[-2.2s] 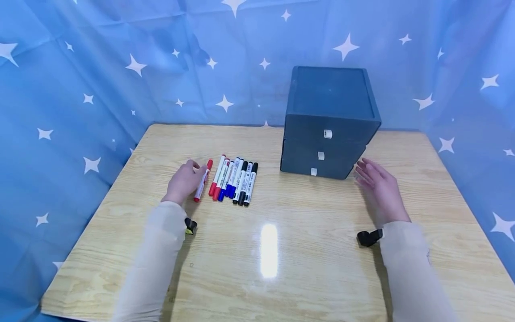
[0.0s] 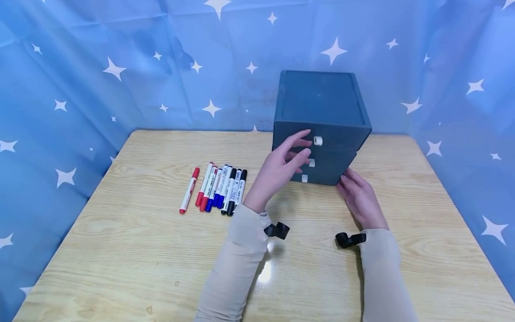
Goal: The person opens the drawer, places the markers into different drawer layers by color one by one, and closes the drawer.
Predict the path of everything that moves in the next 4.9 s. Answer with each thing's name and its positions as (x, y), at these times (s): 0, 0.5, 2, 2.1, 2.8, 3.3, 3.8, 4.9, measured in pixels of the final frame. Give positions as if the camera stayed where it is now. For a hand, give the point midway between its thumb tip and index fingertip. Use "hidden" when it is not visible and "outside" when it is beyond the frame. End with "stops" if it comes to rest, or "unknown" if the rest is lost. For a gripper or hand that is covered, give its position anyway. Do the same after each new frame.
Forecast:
dark teal drawer with white tab: (322, 138) (322, 138) (319, 142) (318, 142) (311, 149) (307, 143) (304, 154) (303, 162)
dark teal drawer cabinet: (319, 123) (319, 123) (319, 123) (319, 123) (312, 126) stops
left hand: (316, 141) (327, 149) (325, 152) (324, 152) (316, 159) (310, 153) (305, 164) (307, 181)

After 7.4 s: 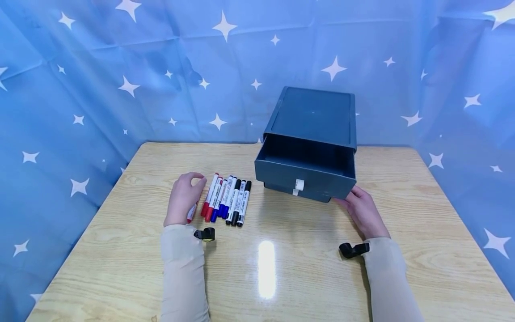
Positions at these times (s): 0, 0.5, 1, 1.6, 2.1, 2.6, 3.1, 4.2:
white marker with red cap: (195, 204) (195, 204) (195, 199) (194, 198) (193, 199) (192, 198) (192, 198) (189, 196)
left hand: (210, 177) (204, 182) (205, 185) stops

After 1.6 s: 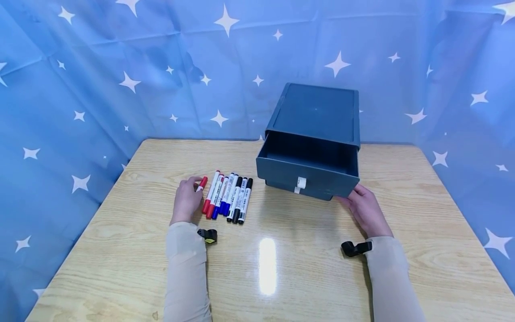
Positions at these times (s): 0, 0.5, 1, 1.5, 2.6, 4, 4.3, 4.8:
white marker with red cap: (195, 196) (194, 197) (193, 195) (193, 196) (189, 193) (184, 187) (184, 187) (188, 195)
left hand: (206, 184) (207, 186) (206, 187) (208, 189) (207, 185) (202, 174) (200, 173) (199, 170)

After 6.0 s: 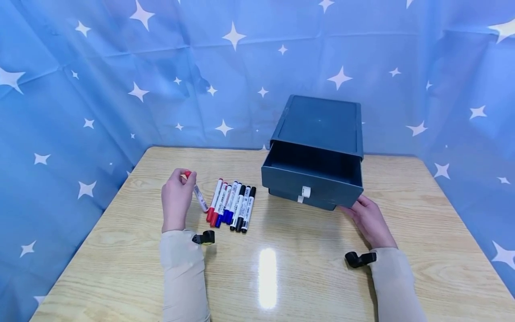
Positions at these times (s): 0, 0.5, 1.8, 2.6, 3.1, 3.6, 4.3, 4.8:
white marker with red cap: (197, 192) (198, 181) (202, 164) (214, 149) (236, 147) (253, 154) (266, 161) (275, 165)
left hand: (198, 173) (197, 172) (192, 163) (197, 153) (214, 150) (231, 152) (250, 156) (259, 159)

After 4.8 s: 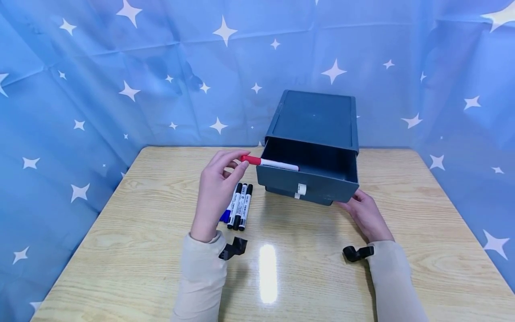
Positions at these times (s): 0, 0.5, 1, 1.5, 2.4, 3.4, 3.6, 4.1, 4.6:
white marker with red cap: (270, 163) (275, 162) (286, 164) (294, 167) hidden hidden hidden hidden hidden
left hand: (254, 157) (258, 156) (265, 158) (267, 159) (267, 160) (230, 163) (222, 164) (221, 176) (222, 183)

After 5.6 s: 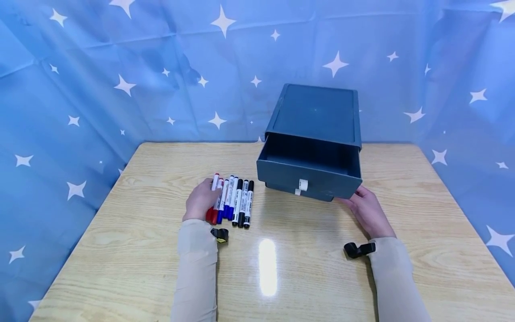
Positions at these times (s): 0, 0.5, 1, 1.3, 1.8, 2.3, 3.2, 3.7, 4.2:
white marker with red cap: (212, 196) (210, 197) (200, 192) (201, 191) (202, 195) (207, 192) (214, 175) (216, 161) (217, 141)
left hand: (222, 184) (217, 180) (213, 181) (215, 181) (212, 172) (215, 165) (215, 165) (209, 152) (203, 144)

